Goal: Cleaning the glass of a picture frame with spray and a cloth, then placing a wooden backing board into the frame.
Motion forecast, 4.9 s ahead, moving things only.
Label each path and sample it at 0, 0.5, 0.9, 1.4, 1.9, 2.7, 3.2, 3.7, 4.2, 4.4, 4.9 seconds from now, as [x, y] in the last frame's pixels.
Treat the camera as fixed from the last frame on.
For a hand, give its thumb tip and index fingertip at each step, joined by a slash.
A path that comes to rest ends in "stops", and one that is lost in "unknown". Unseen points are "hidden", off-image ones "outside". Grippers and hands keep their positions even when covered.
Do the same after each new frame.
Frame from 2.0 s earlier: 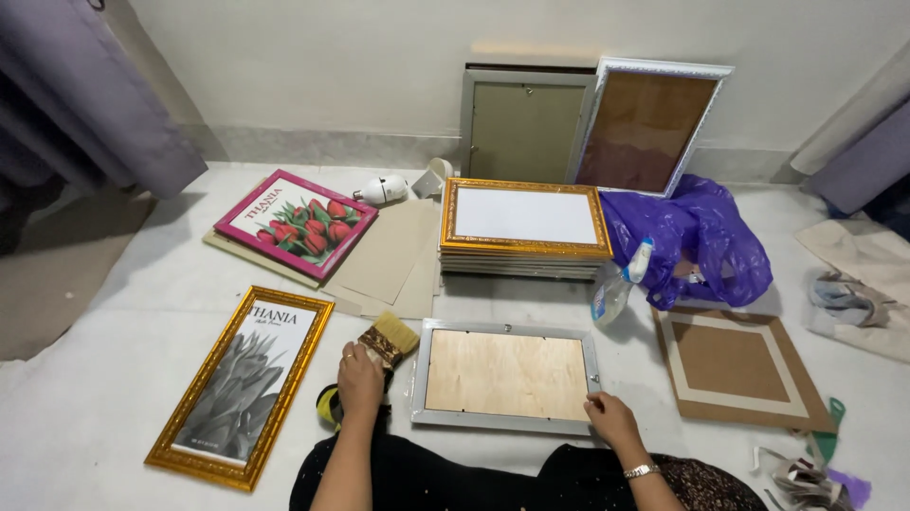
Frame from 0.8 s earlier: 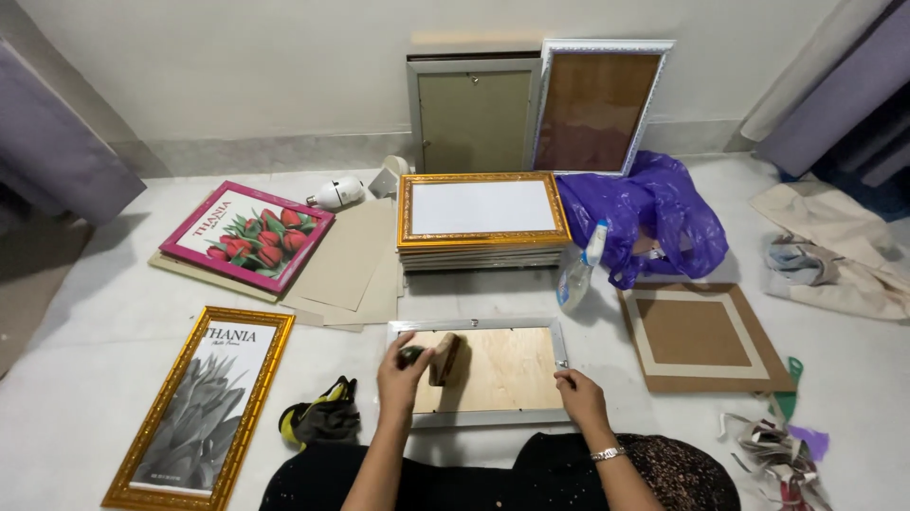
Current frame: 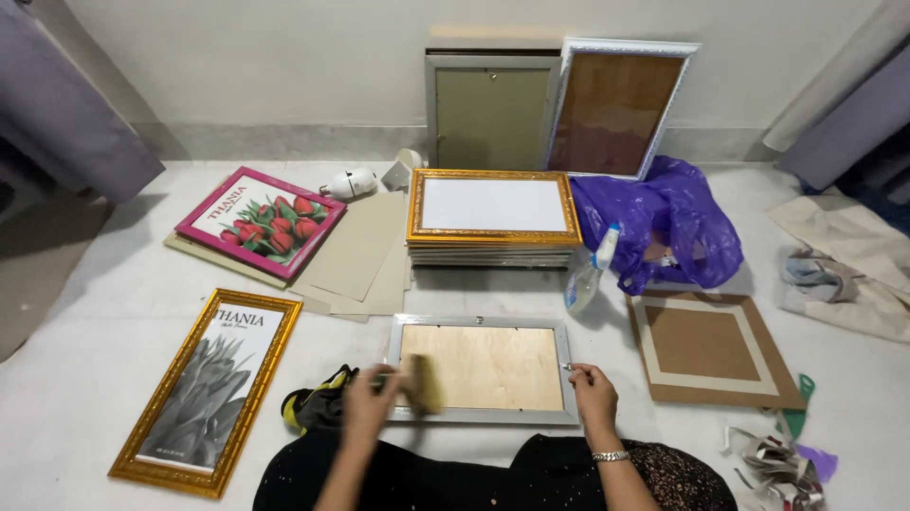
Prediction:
wide wooden paintbrush: [409, 383] [541, 362] [387, 332] [516, 336] [408, 336] [387, 345] [401, 324] [382, 281] [417, 286] [478, 345] [511, 336]
left hand: [399, 380]/[394, 373] [525, 353]/[529, 354] [399, 335]/[391, 327] [500, 328]/[496, 323] [394, 330]/[393, 323] [382, 340]/[386, 335] [403, 309]/[394, 300] [373, 285]/[376, 264] [421, 286]/[412, 261] [469, 305]/[461, 303] [505, 296]/[491, 287]
right hand: [578, 374]/[570, 370] [575, 373]/[568, 370] [572, 372]/[563, 370] [571, 371]/[563, 368] [568, 373]/[559, 371] stops

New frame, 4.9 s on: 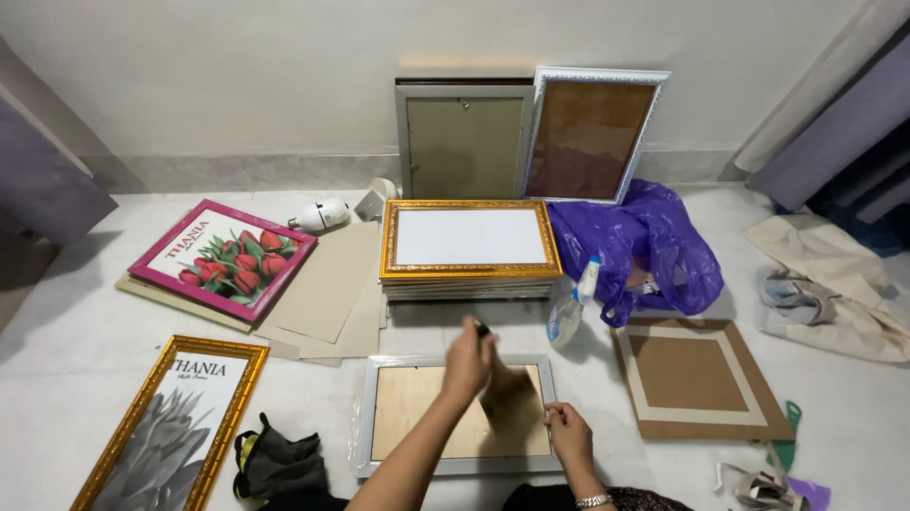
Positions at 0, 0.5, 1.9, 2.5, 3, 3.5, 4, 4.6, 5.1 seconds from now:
wide wooden paintbrush: [500, 380] [508, 391] [389, 368] [506, 406] [448, 411] [416, 448] [291, 410] [303, 391] [298, 397]
left hand: [493, 337]/[478, 327] [509, 356]/[495, 335] [368, 343]/[352, 340] [495, 384]/[484, 382] [435, 394]/[428, 390] [393, 433]/[385, 428] [307, 405]/[296, 409] [259, 447]/[270, 439] [370, 438]/[359, 432]
right hand: [554, 413]/[544, 410] [566, 407]/[556, 402] [574, 406]/[566, 401] [580, 409]/[571, 404] [581, 411]/[572, 405] [580, 411]/[570, 406] [584, 420]/[574, 413] [560, 440]/[570, 429] [555, 437]/[560, 436]

